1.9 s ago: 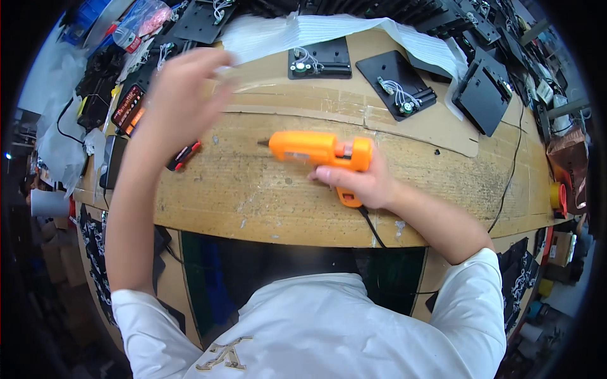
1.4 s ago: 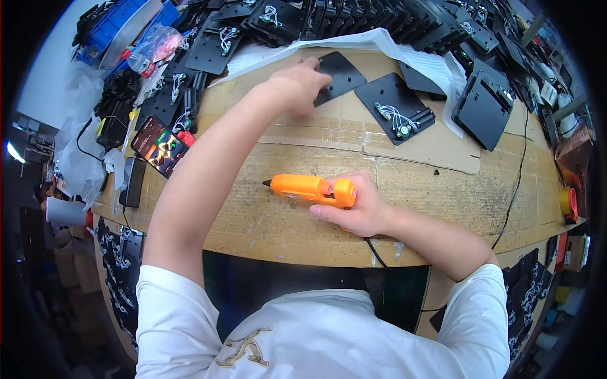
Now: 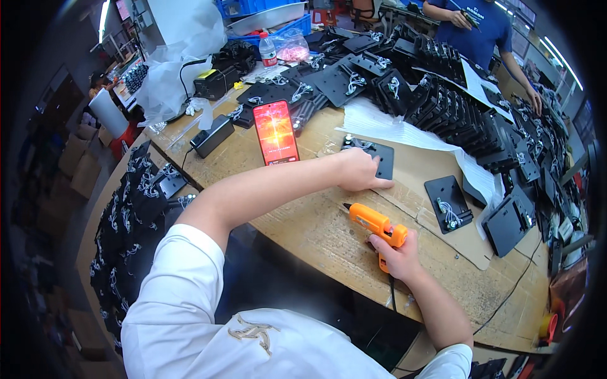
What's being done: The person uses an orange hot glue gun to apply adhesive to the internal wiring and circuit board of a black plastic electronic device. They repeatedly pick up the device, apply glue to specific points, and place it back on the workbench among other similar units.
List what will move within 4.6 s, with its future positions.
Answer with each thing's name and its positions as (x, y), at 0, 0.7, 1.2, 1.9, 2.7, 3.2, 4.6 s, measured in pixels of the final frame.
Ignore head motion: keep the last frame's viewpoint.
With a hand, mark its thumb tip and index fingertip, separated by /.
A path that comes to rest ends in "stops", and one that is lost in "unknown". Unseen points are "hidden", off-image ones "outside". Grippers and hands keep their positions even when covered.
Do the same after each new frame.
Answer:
orange hot glue gun: (377, 225) (381, 228) (382, 227) (384, 228) (371, 245) (360, 261) (373, 239)
black plastic panel with wiring: (372, 158) (295, 211) (280, 182) (310, 215) (301, 201) (307, 200) (291, 197)
left hand: (371, 179)/(388, 186) (272, 224)/(281, 214) (251, 172)/(257, 176) (292, 248)/(290, 239) (298, 233)/(292, 222) (307, 235)/(300, 222) (290, 231)/(271, 210)
right hand: (371, 239)/(378, 242) (375, 243)/(379, 243) (376, 242)/(377, 240) (379, 243)/(377, 236) (370, 264)/(367, 254) (349, 291)/(366, 270) (379, 246)/(370, 249)

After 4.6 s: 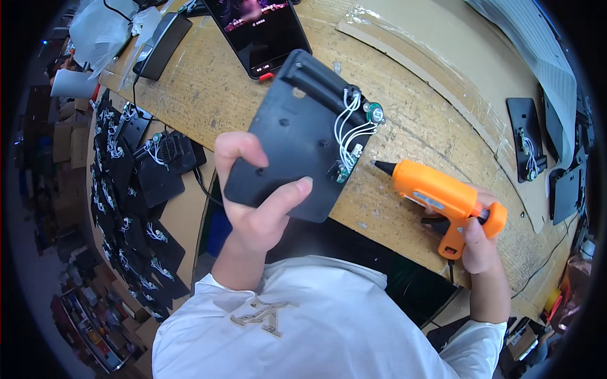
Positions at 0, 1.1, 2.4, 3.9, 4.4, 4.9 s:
orange hot glue gun: (446, 195) (453, 182) (451, 173) (446, 178) (433, 191) (486, 154)
black plastic panel with wiring: (299, 137) (315, 144) (317, 143) (308, 149) (313, 152) (78, 288)
left hand: (304, 183)/(261, 155) (312, 198)/(277, 172) (308, 193)/(267, 165) (285, 182)/(255, 131) (308, 192)/(276, 165) (86, 282)/(79, 289)
right hand: (462, 223)/(436, 203) (513, 228)/(435, 193) (496, 217)/(436, 186) (493, 220)/(434, 189) (453, 234)/(436, 203) (515, 170)/(480, 154)

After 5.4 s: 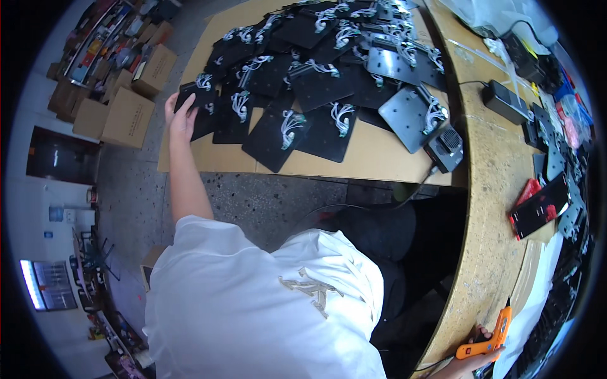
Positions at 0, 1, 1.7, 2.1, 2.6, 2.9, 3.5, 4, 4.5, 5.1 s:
orange hot glue gun: (495, 337) (486, 322) (482, 324) (468, 344) (460, 343) (465, 340) (481, 337) (460, 330) stops
black plastic panel with wiring: hidden (489, 376) (472, 372) (470, 371) outside hidden (505, 275) (505, 272) (503, 269) (494, 262)
left hand: (189, 98)/(176, 94) (481, 354)/(487, 354) (469, 366)/(479, 359) (470, 364)/(493, 349) outside unknown
right hand: (503, 347)/(494, 331) (480, 327)/(472, 329) (479, 325)/(471, 327) (474, 328)/(484, 322) (467, 329)/(471, 324) (473, 326)/(476, 318) (475, 361)/(468, 335) (445, 364)/(451, 336) (439, 361)/(448, 338) (452, 353)/(447, 340)

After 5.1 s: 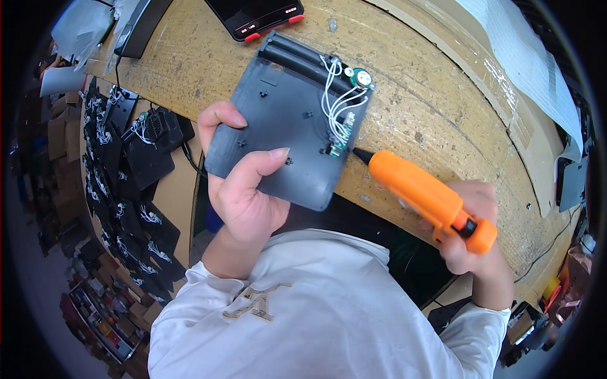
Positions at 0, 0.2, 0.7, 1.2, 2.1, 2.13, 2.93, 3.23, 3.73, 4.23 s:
orange hot glue gun: (427, 196) (448, 185) (424, 200) (424, 202) (453, 173) (453, 173) (442, 174) (443, 168) (436, 169) (461, 163)
black plastic panel with wiring: (289, 121) (285, 116) (293, 122) (288, 123) (281, 130) (282, 131) (288, 139) (285, 135) (282, 135) (289, 132)
left hand: (277, 155)/(233, 112) (282, 169)/(249, 137) (297, 177)/(273, 150) (290, 166)/(252, 126) (264, 178)/(242, 150) (264, 182)/(243, 154) (275, 191)/(255, 171) (272, 189)/(253, 165) (268, 187)/(246, 158) (266, 178)/(244, 140)
right hand: (429, 268)/(436, 218) (463, 246)/(436, 194) (427, 277)/(431, 212) (418, 276)/(429, 217) (488, 223)/(434, 184) (486, 223)/(434, 185) (472, 220)/(432, 189) (475, 217)/(435, 190) (475, 205)/(432, 182) (504, 208)/(435, 170)

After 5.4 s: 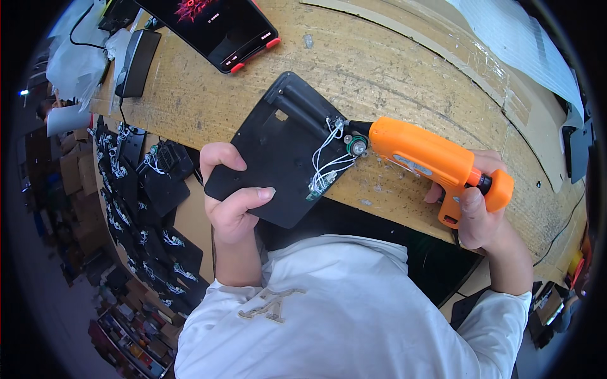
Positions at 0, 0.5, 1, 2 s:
orange hot glue gun: (433, 158) (432, 162) (445, 158) (412, 181)
black plastic panel with wiring: (283, 152) (282, 166) (287, 180) (291, 176)
left hand: (266, 195)/(236, 157) (263, 204)/(238, 153) (249, 208)/(235, 153) (286, 220)/(254, 175)
right hand: (459, 197)/(434, 179) (460, 206)/(423, 171) (488, 193)/(431, 167) (395, 244)/(434, 197)

